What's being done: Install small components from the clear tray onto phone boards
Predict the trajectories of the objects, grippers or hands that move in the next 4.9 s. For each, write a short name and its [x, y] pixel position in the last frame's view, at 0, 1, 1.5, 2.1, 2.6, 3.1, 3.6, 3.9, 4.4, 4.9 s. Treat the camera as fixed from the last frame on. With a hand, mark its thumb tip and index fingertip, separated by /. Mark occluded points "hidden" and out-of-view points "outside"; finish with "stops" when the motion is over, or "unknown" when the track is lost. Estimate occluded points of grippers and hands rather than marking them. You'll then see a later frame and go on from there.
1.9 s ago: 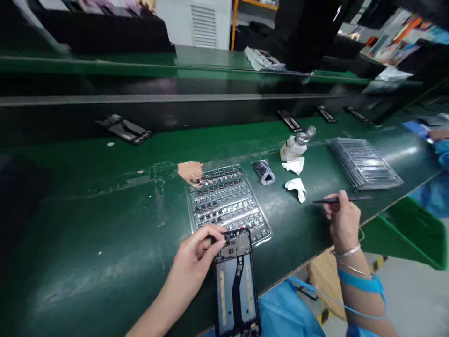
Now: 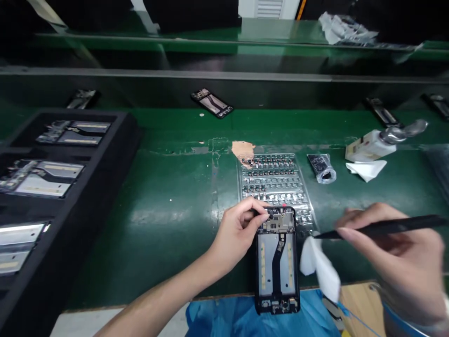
open phone assembly: [276, 260] [266, 263] [274, 257] [276, 257] [271, 258] [272, 264] [277, 266] [277, 267] [277, 256] [284, 269]
black tweezers: hidden [297, 218] [317, 224] [351, 232] [320, 223] [313, 190] [354, 192] [372, 193] [343, 197] [343, 197]
white wiping cloth: hidden [278, 235] [286, 235] [296, 235] [285, 231] [290, 240] [330, 215] [346, 205] stops
left hand: [267, 215]/[264, 222] [266, 219]/[267, 225] [266, 215]/[265, 221] [268, 217]/[267, 223] [267, 218]/[267, 225] [269, 222]/[270, 228] [269, 217]/[267, 224] [268, 217]/[266, 222] [264, 209]/[263, 214] [262, 219]/[273, 223]

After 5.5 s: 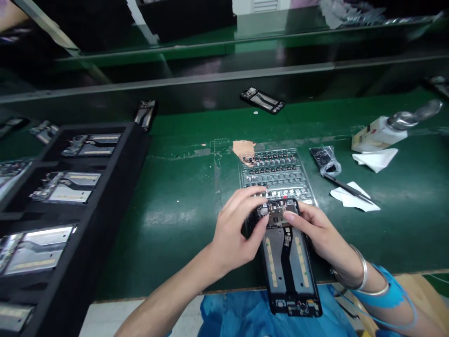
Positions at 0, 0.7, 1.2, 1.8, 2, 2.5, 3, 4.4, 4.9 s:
open phone assembly: [288, 257] [277, 250] [268, 257] [257, 238] [257, 239] [249, 226] [262, 243] [253, 231] [184, 180]
open phone assembly: [262, 100] [262, 100] [262, 100] [262, 100] [262, 100] [262, 100] [262, 100] [262, 100] [310, 85]
left hand: [267, 218]/[273, 207] [276, 217]/[271, 215] [272, 212]/[264, 218] [257, 226]/[304, 220] [251, 216]/[302, 232] [241, 202]/[289, 212] [257, 205]/[311, 232] [256, 210]/[288, 205] [197, 171]/[179, 152]
right hand: [284, 213]/[278, 216] [277, 207]/[281, 210] [273, 213]/[282, 217] [296, 204]/[295, 206] [296, 203]/[298, 210] [290, 200]/[284, 185] [305, 197]/[303, 212] [303, 197]/[292, 196] [316, 104]/[317, 100]

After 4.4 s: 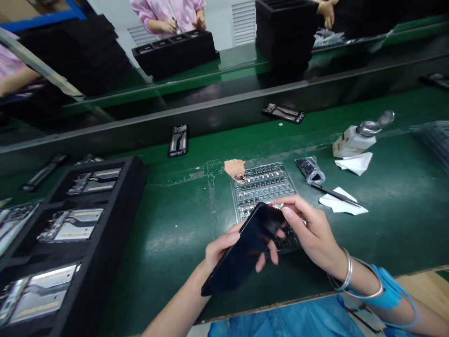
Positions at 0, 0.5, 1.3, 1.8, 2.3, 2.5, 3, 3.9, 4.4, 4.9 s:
open phone assembly: [244, 249] [180, 204] [176, 212] stops
open phone assembly: [283, 113] [283, 105] [234, 153] [252, 290] [252, 304] [249, 305] [239, 297] [250, 275] [247, 276] [245, 273]
left hand: [240, 230]/[274, 220] [191, 194]/[173, 178] [215, 190]/[225, 183] [252, 234]/[256, 228] [254, 234]/[253, 228] [272, 246]/[261, 245] [255, 226]/[258, 235] [253, 231]/[255, 241] [244, 220]/[245, 225] [248, 228]/[250, 228]
right hand: [285, 211]/[276, 210] [293, 120]/[294, 116] [270, 169]/[270, 173] [310, 223]/[308, 224] [303, 228]/[308, 236] [286, 236]/[289, 243] [267, 232]/[264, 230] [278, 238]/[288, 239] [270, 227]/[276, 236] [270, 224]/[275, 233]

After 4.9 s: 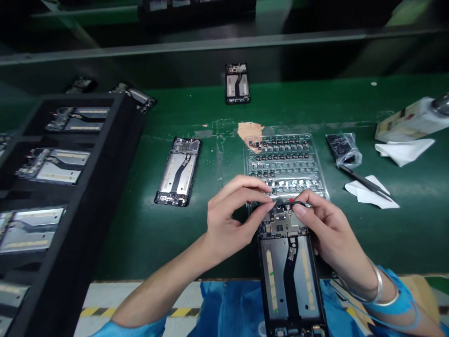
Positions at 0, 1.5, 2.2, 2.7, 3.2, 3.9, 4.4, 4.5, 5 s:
open phone assembly: [290, 271] [284, 255] [298, 220] [279, 247] [262, 210] [360, 44] [398, 39] stops
open phone assembly: [237, 83] [237, 83] [237, 83] [237, 83] [237, 83] [237, 83] outside outside hidden
open phone assembly: [133, 97] [133, 97] [133, 97] [133, 97] [133, 97] [133, 97] [167, 78] [164, 73] [228, 43]
left hand: [271, 204]/[275, 205] [290, 219]/[286, 218] [292, 246]/[304, 193] [260, 219]/[317, 253] [245, 180]/[264, 169] [216, 127]/[215, 111] [215, 93]/[209, 84] [210, 97]/[208, 85] [225, 97]/[241, 94]
right hand: [294, 204]/[297, 215] [288, 207]/[301, 215] [332, 193]/[315, 183] [321, 211]/[318, 220] [274, 249]/[277, 197] [358, 56]/[351, 62] [296, 84]/[303, 81] [285, 90]/[296, 83] [321, 50]/[320, 54]

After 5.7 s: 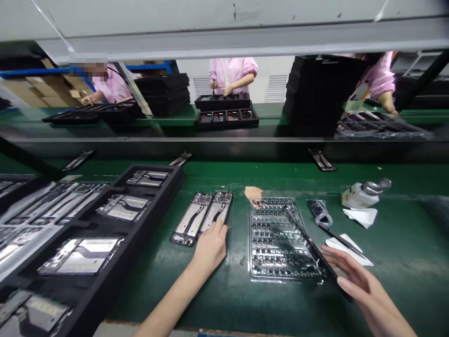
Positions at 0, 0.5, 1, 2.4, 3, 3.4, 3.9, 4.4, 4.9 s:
open phone assembly: [316, 251] [266, 264] [274, 295] [271, 295] [270, 291] [273, 294] [272, 293] [272, 294] [269, 289]
black tweezers: [345, 243] [345, 243] [345, 243] [345, 243] [345, 243] [341, 238] [336, 232] [344, 237] [344, 237]
left hand: [219, 237]/[225, 237] [257, 239]/[252, 231] [270, 264]/[268, 245] [264, 256]/[264, 265] [260, 240]/[259, 251] [264, 246]/[262, 255] stops
right hand: [336, 271]/[324, 248] [299, 282]/[295, 262] [303, 263]/[304, 273] [269, 258]/[269, 260] [305, 256]/[306, 260] [322, 233]/[323, 234] [341, 234]/[345, 235] [323, 223]/[325, 227] [300, 241]/[298, 239]

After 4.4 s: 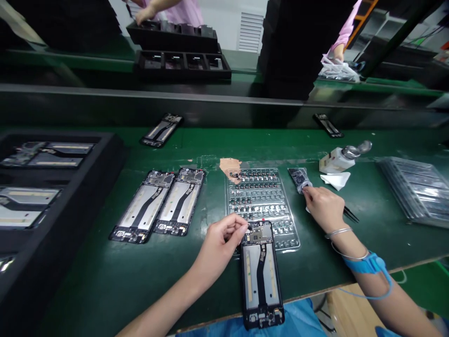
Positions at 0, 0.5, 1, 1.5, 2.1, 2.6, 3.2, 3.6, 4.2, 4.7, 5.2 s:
open phone assembly: [261, 274] [258, 273] [255, 272] [257, 270] [256, 273] [260, 273] [265, 271] [265, 274] [263, 279] [258, 254] [270, 135]
left hand: [248, 226]/[247, 235] [250, 226]/[244, 236] [250, 226]/[244, 236] [249, 225]/[243, 235] [241, 222]/[244, 226] [248, 237]/[248, 237] [262, 254]/[251, 238] [265, 258]/[258, 240] [259, 245]/[260, 241] [236, 217]/[236, 218] [236, 215]/[241, 207]
right hand: [305, 190]/[305, 193] [287, 214]/[285, 211] [262, 239]/[250, 236] [268, 227]/[270, 220] [266, 229]/[260, 212] [267, 231]/[258, 222] [269, 234]/[262, 225] [257, 234]/[264, 237] [259, 236]/[267, 240] [269, 243]/[266, 237] [280, 130]/[276, 137]

